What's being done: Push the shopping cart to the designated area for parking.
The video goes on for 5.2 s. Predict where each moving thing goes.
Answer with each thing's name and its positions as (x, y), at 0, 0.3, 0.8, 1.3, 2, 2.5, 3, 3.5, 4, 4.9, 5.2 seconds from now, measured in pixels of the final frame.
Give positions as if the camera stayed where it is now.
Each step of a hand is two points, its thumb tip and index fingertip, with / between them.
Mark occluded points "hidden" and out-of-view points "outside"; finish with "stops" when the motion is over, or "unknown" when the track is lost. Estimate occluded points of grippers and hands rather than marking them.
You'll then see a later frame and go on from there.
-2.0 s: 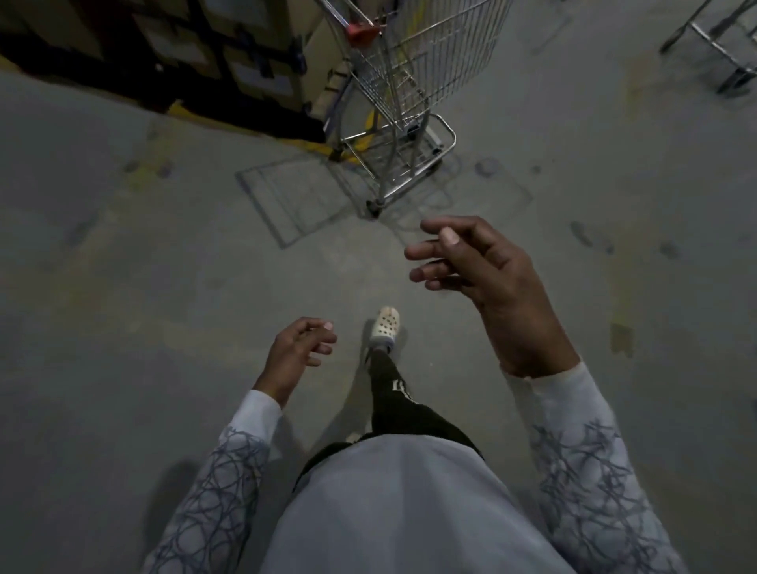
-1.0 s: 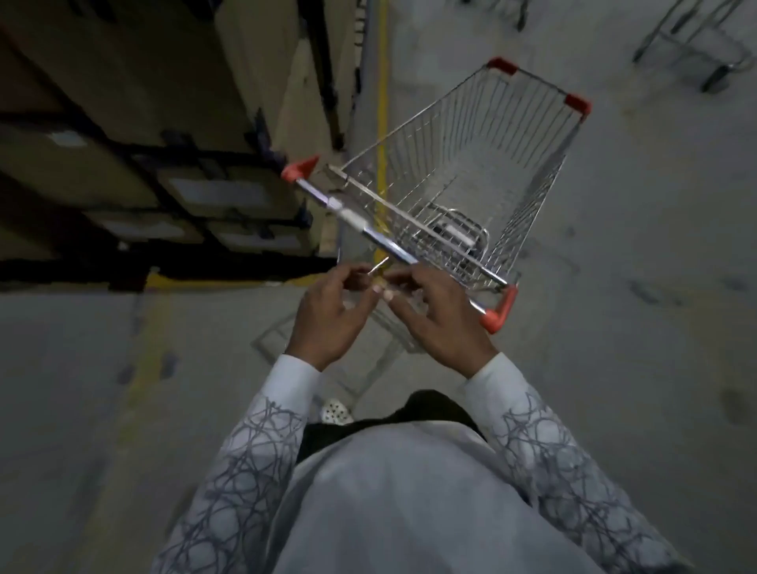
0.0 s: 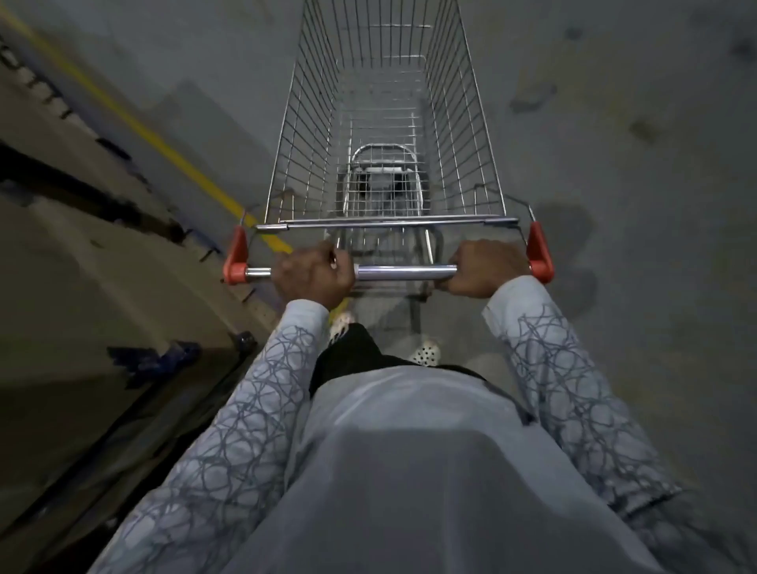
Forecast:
wire shopping cart with white handle label: (384, 148) (426, 105) (533, 74) (680, 49) outside outside outside outside outside outside outside
left hand: (335, 251)/(324, 265) (350, 163)/(336, 181) (432, 31)/(410, 48) outside outside outside outside outside outside outside outside
right hand: (432, 285)/(460, 280) (434, 222)/(458, 221) (477, 128)/(491, 135) (637, 50)/(645, 64) outside outside outside outside outside outside outside

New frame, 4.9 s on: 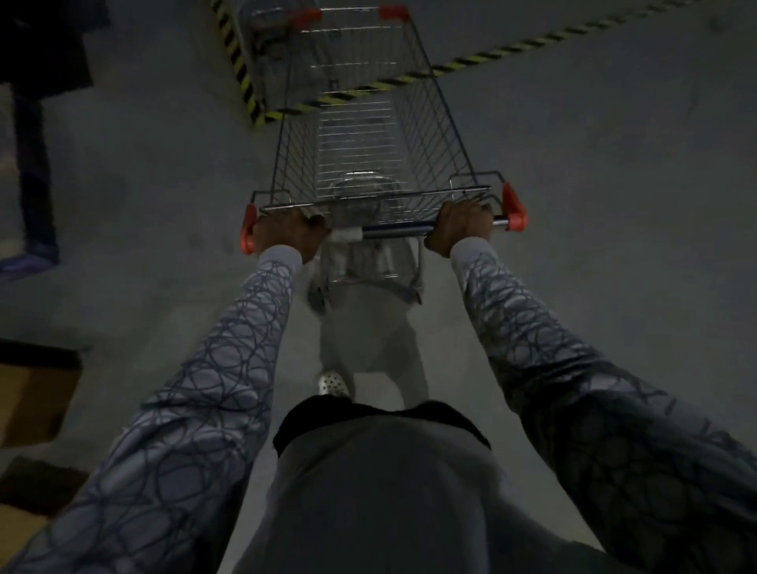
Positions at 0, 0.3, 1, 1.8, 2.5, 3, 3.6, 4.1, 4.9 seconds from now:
wire shopping cart with white handle label: (364, 140) (368, 75) outside outside outside outside outside outside outside
left hand: (319, 221)/(303, 230) (296, 143)/(284, 152) outside/(406, 19) outside outside outside outside outside outside
right hand: (433, 237)/(452, 221) (396, 179)/(413, 170) (500, 21)/(514, 13) outside outside outside outside outside outside

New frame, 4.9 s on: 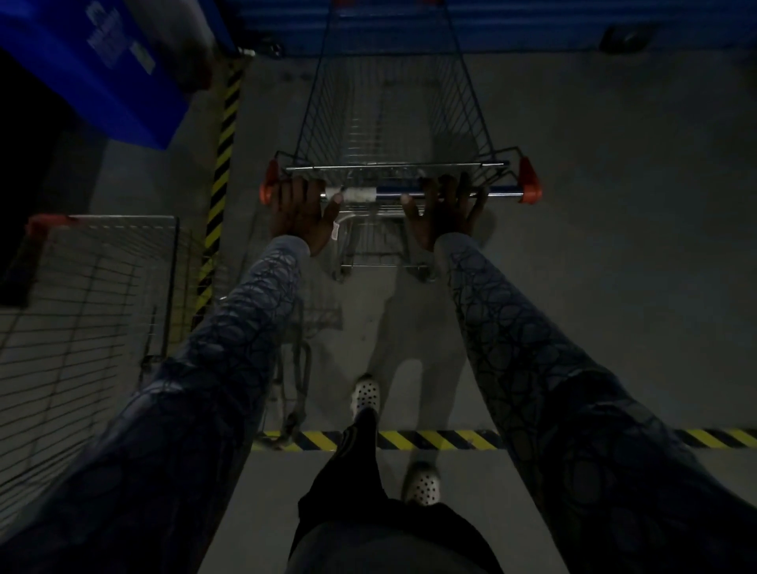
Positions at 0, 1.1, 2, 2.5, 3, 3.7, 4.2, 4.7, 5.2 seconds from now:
wire shopping cart with white handle label: (390, 116) (377, 251) (343, 129) (342, 115) (340, 187) (352, 283) (353, 328) (354, 355) (351, 351)
left hand: (333, 195)/(312, 191) (304, 392)/(280, 388) (267, 216)/(241, 209) (274, 201)/(254, 195) (264, 319)/(240, 297) (269, 462)/(243, 442) (262, 534)/(235, 520) outside/(233, 558) outside/(233, 541)
right hand: (406, 201)/(422, 183) (419, 401)/(409, 370) (361, 226)/(364, 208) (362, 203)/(365, 187) (357, 312)/(365, 287) (372, 462)/(377, 431) (373, 537)/(379, 497) outside/(383, 529) outside/(385, 532)

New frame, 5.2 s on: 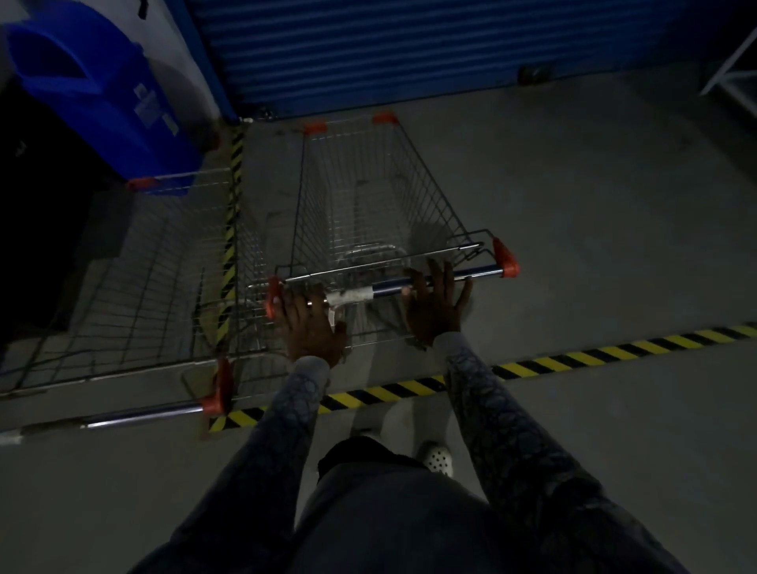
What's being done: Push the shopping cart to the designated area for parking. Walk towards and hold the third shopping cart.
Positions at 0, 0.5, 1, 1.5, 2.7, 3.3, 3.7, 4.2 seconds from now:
wire shopping cart with white handle label: (367, 215) (385, 239) (385, 239) hidden hidden hidden hidden hidden
left hand: (341, 324)/(310, 290) (451, 300)/(445, 267) (676, 548)/(685, 498) outside unknown
right hand: (405, 292)/(408, 273) (485, 337)/(483, 331) outside outside unknown

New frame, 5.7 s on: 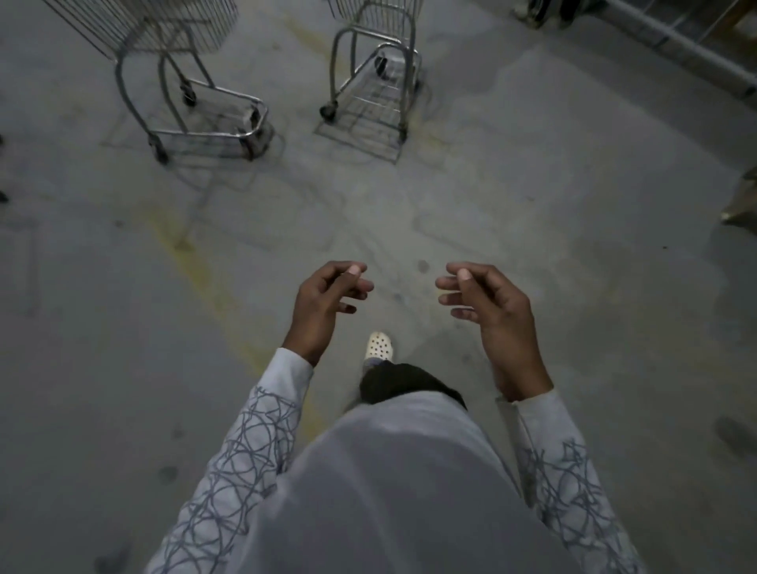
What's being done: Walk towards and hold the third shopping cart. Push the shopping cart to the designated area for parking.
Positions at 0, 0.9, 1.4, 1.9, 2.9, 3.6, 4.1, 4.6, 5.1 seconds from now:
wire shopping cart with one red front corner: (378, 30) (378, 30) (378, 30) (378, 30) outside outside outside outside outside
left hand: (355, 270)/(365, 271) outside outside outside outside outside outside outside outside
right hand: (463, 275)/(450, 272) outside outside outside outside outside outside outside outside

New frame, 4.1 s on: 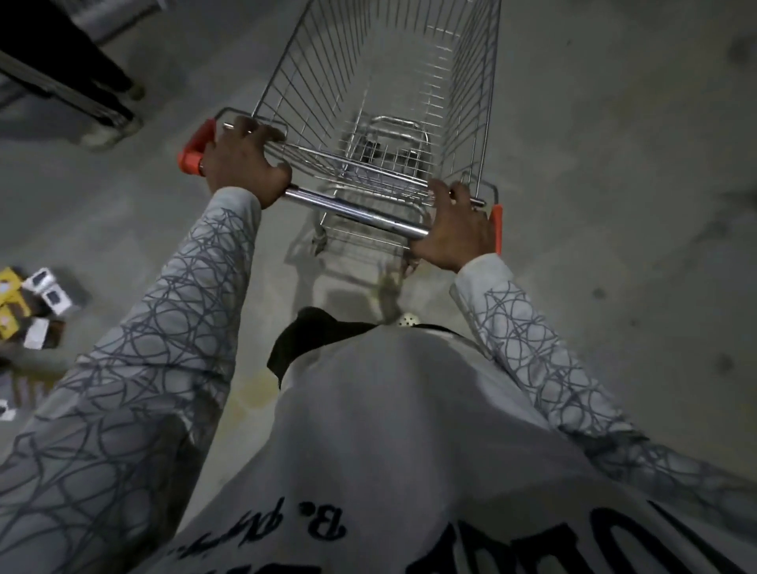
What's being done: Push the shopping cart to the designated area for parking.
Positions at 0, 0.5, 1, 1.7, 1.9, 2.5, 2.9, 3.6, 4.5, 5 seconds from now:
wire shopping cart with one red front corner: (390, 107) (450, 103) (511, 109) (618, 45) (651, 18) outside outside outside outside outside
left hand: (283, 169)/(279, 142) (313, 84)/(321, 62) (366, 13)/(388, 2) outside outside outside outside outside outside outside
right hand: (407, 247)/(432, 181) (385, 201)/(433, 158) (384, 145)/(445, 116) (533, 1)/outside outside outside outside outside outside outside

